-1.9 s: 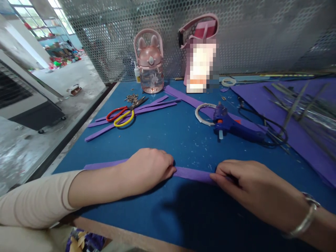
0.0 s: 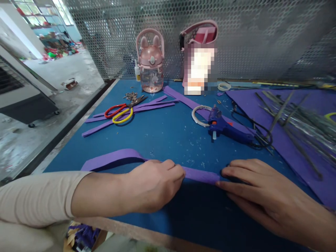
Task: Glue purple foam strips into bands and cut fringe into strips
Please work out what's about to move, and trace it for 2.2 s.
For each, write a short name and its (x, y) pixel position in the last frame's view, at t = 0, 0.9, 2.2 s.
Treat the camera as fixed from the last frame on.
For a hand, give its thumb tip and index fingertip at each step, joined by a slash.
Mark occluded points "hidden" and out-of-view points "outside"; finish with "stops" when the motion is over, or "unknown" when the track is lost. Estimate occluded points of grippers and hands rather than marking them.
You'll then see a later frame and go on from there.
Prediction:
long purple foam strip: (144, 160) (168, 166) (171, 124)
left hand: (173, 182)/(174, 183) (162, 173)/(159, 168) (178, 149)/(178, 147)
right hand: (231, 190)/(216, 185) (217, 173)/(215, 181) (184, 169)/(186, 171)

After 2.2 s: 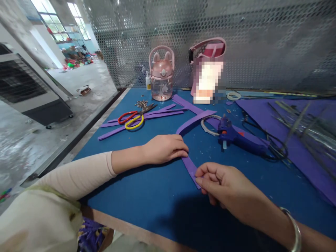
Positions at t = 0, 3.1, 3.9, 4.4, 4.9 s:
long purple foam strip: (180, 132) (181, 128) (184, 130) (185, 129) (184, 138)
blue hot glue gun: (237, 136) (225, 166) hidden hidden hidden
left hand: (187, 157)/(187, 154) (177, 168)/(183, 157) (188, 177)/(186, 176) (189, 188)/(183, 182) (189, 185)/(179, 184)
right hand: (194, 177)/(196, 179) (229, 176)/(232, 176) unknown

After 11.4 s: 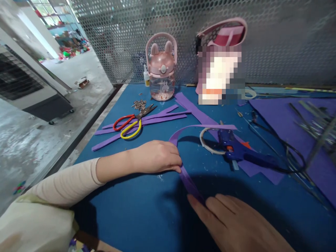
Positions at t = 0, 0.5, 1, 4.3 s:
long purple foam strip: (182, 172) (184, 172) (180, 165) (195, 184)
left hand: (185, 173)/(178, 168) (186, 170)/(179, 165) (180, 159)/(183, 151) (176, 164)/(178, 163)

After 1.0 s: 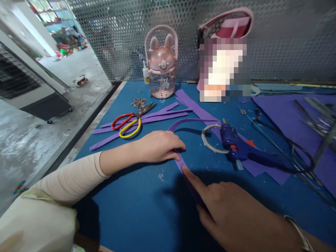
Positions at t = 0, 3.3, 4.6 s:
long purple foam strip: (181, 165) (197, 184) (184, 167)
left hand: (181, 158)/(184, 150) (177, 163)/(178, 162) (179, 153)/(183, 151)

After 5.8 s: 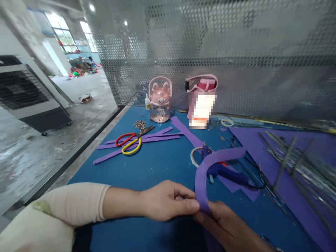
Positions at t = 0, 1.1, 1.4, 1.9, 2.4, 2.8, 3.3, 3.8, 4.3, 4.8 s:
long purple foam strip: (202, 200) (188, 208) (186, 214) (186, 221) (182, 219) (179, 231) (173, 228) (170, 241) (180, 230) (180, 225)
blue hot glue gun: (218, 168) (218, 168) (218, 168) (218, 168) (218, 168) (218, 168) (218, 168) (218, 168) (214, 166) (247, 151)
left hand: (205, 202)/(203, 213) (188, 209)/(180, 198) (189, 212)/(181, 201) (176, 194)/(175, 188) (177, 191)/(179, 180) (178, 188)/(175, 177) (168, 172)/(167, 165) (167, 207)/(179, 197) (168, 202)/(174, 198) (168, 200)/(170, 196)
right hand: (194, 210)/(196, 225) (186, 216)/(197, 234) (186, 224)/(195, 240) (175, 246)/(190, 240) (192, 229)/(197, 245) outside outside outside (227, 175)/(215, 156) (242, 161)/(246, 160)

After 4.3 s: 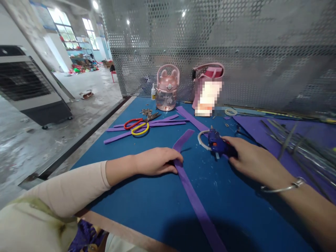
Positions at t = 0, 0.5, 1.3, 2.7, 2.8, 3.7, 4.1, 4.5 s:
long purple foam strip: (192, 195) (192, 191) (193, 191) (199, 194) (200, 193) (204, 188) (203, 165) (197, 172)
blue hot glue gun: (220, 146) (254, 127) (260, 130) (226, 170) (230, 168) (231, 140) stops
left hand: (180, 173)/(185, 170) (179, 171)/(180, 169) (178, 170)/(178, 169) (178, 167)/(178, 166) (178, 167)/(178, 166) (178, 160)/(178, 160) (180, 151)/(172, 130) (201, 178)/(195, 176)
right hand: (234, 153)/(221, 137) (249, 136)/(252, 138) (252, 138)/(248, 141) (235, 180)/(225, 176) (237, 174)/(227, 167) (193, 189)/(201, 179) (201, 171)/(205, 189) (196, 174)/(195, 188)

